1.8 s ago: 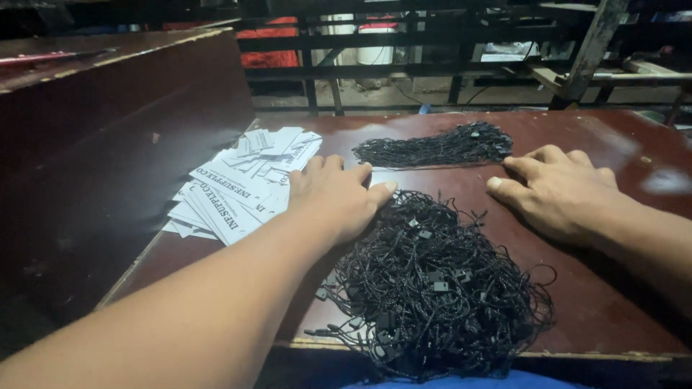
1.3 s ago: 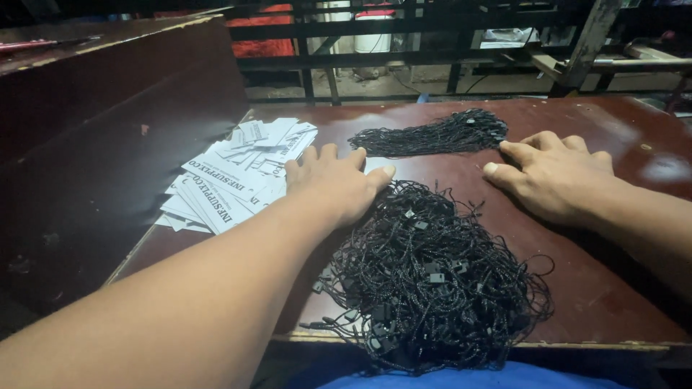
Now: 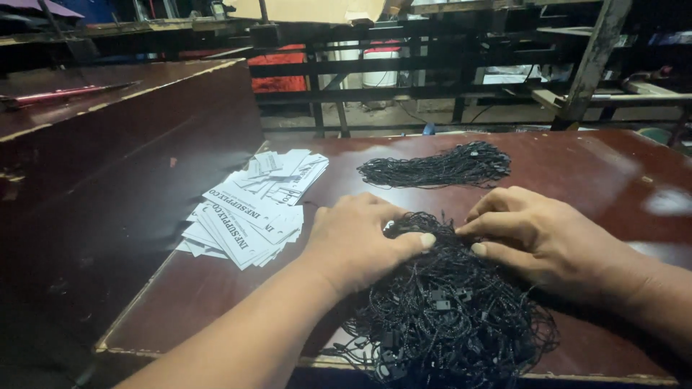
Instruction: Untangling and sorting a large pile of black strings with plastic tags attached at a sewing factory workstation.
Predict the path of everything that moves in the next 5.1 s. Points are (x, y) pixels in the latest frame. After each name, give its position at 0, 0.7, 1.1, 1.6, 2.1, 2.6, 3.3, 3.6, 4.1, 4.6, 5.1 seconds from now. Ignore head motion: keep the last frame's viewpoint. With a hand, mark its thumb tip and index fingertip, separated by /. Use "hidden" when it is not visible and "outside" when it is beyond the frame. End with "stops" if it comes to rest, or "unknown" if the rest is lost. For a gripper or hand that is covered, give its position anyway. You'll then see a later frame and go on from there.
tangled pile of black strings: (446, 300) (438, 292) (437, 284) (437, 281) (440, 281) (456, 296) (463, 297) (457, 292) (450, 301) (454, 302) (438, 287)
black string with plastic tag: hidden hidden hidden hidden hidden (468, 208) (481, 205) (450, 209) (493, 190) (487, 204) (474, 186)
left hand: (432, 237)/(406, 217) (421, 230)/(407, 230) (391, 216)/(380, 229) (387, 214)/(377, 222) (379, 200)/(389, 197) (463, 212)/(464, 204) (473, 217)/(456, 223) (440, 199)/(435, 211) (486, 186)/(486, 207) (489, 203)/(483, 228) (445, 171)/(440, 185)
right hand: (474, 251)/(456, 240) (475, 246)/(497, 250) (483, 245)/(494, 250) (484, 237)/(498, 242) (486, 232)/(492, 236) (472, 231)/(470, 211) (504, 192)/(509, 195) (520, 186)/(521, 175) (501, 204)/(510, 157) (478, 227)/(489, 210) (535, 173)/(538, 183)

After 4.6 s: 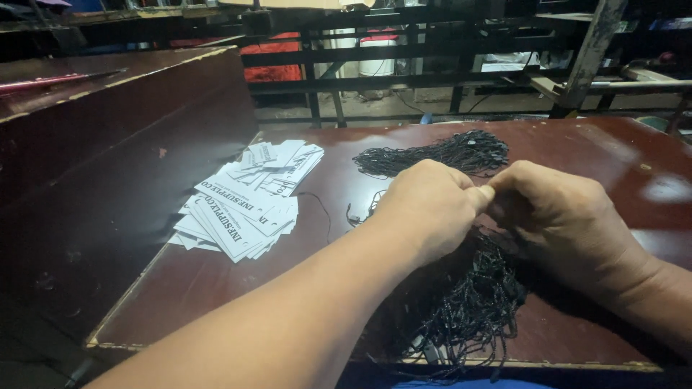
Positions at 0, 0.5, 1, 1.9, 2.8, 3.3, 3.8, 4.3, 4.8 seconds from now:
tangled pile of black strings: (452, 294) (436, 280) (433, 274) (428, 277) (429, 281) (432, 282) (427, 279) stops
black string with plastic tag: (487, 194) (473, 175) (457, 182) (479, 182) (484, 153) (442, 205) (430, 193) (426, 190) (433, 187)
left hand: (489, 193)/(482, 219) (444, 161)/(439, 175) (397, 175)/(406, 159) (379, 202)/(385, 189) (440, 151)/(441, 163) (412, 174)/(421, 197) (355, 182)/(360, 189) (342, 193)/(356, 181) (352, 193)/(359, 195)
right hand: (478, 218)/(489, 200) (536, 162)/(539, 172) (527, 174)/(541, 176) (565, 160)/(577, 150) (549, 164)/(540, 160) (479, 202)/(468, 208) (494, 180)/(496, 189) (506, 199)/(490, 191) (505, 192)/(499, 177)

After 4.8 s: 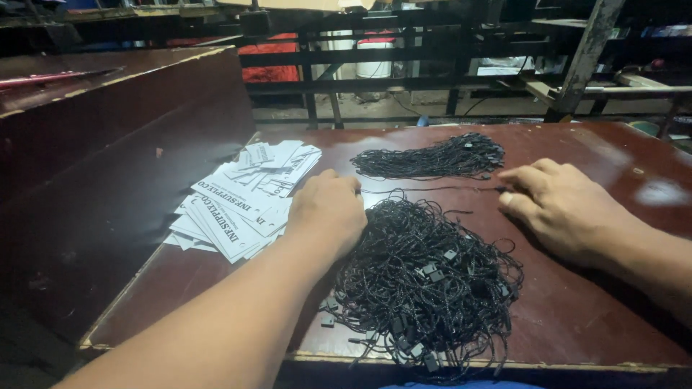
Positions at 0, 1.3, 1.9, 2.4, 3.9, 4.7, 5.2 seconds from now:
tangled pile of black strings: (424, 279) (424, 279) (424, 279) (424, 279) (430, 248) (434, 255) (437, 255)
left hand: (350, 194)/(356, 196) (350, 196)/(353, 196) (353, 197)/(353, 200) (370, 191)/(357, 192) (404, 223)/(390, 217) (436, 216)/(406, 214) (429, 211)/(406, 208)
right hand: (501, 194)/(495, 179) (493, 197)/(495, 180) (493, 195)/(483, 196) (484, 190)/(491, 171) (478, 209)/(479, 225) (471, 239)/(477, 237) (490, 206)/(489, 218)

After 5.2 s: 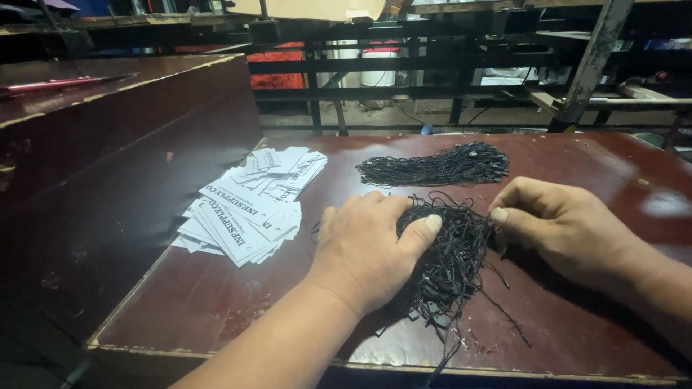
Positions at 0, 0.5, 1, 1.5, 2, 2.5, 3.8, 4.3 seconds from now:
black string with plastic tag: hidden hidden hidden hidden hidden (486, 222) (496, 208) (496, 205)
left hand: (434, 218)/(411, 215) (431, 217)/(409, 212) (430, 218)/(409, 213) (429, 219)/(409, 217) (430, 218)/(408, 214) (428, 218)/(409, 212) (428, 220)/(408, 213) (425, 199)/(398, 171)
right hand: (494, 214)/(493, 225) (513, 201)/(507, 195) (526, 199)/(516, 190) (532, 201)/(520, 193) (487, 227)/(477, 221) (503, 227)/(503, 231) (521, 204)/(524, 195) (535, 192)/(521, 187)

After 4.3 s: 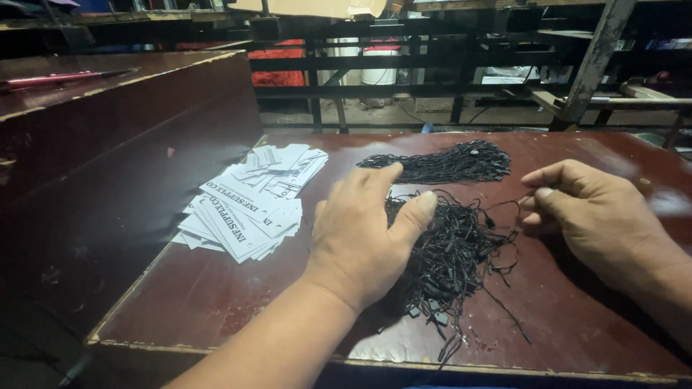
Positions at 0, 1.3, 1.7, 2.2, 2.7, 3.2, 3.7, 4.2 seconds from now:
tangled pile of black strings: (438, 257) (438, 257) (438, 257) (438, 257) (444, 279) (435, 276) stops
black string with plastic tag: (497, 204) (478, 186) (497, 184) (464, 183) (442, 211) (435, 198) (435, 197) (436, 186)
left hand: (427, 197)/(400, 169) (405, 177)/(398, 185) (491, 203)/(462, 138) (398, 139)/(403, 173) (423, 181)/(409, 214) (358, 185)/(360, 194) (362, 198)/(364, 192) (381, 195)/(369, 192)
right hand: (537, 191)/(523, 186) (563, 173)/(552, 174) (526, 190)/(513, 182) (534, 183)/(527, 189) (486, 217)/(465, 218) (504, 184)/(501, 190) (513, 209)/(506, 198) (502, 202)/(497, 190)

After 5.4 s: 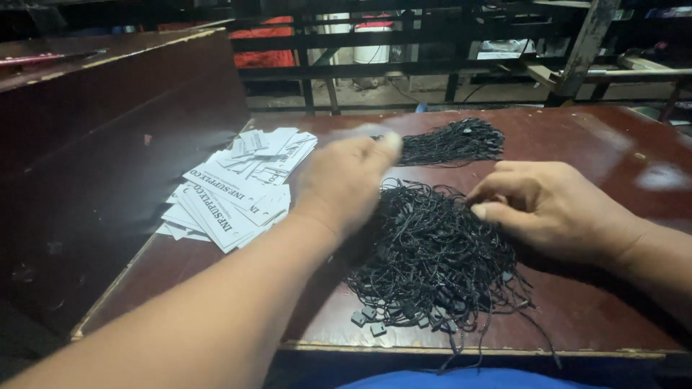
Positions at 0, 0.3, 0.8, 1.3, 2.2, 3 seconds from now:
left hand: (392, 133)/(379, 182) (412, 182)/(401, 192) (354, 195)/(381, 172) (353, 200)/(385, 195) (355, 210)/(384, 207) (360, 193)/(375, 190)
right hand: (479, 210)/(471, 210) (481, 194)/(481, 206) (491, 194)/(478, 195) (489, 198)/(477, 202) stops

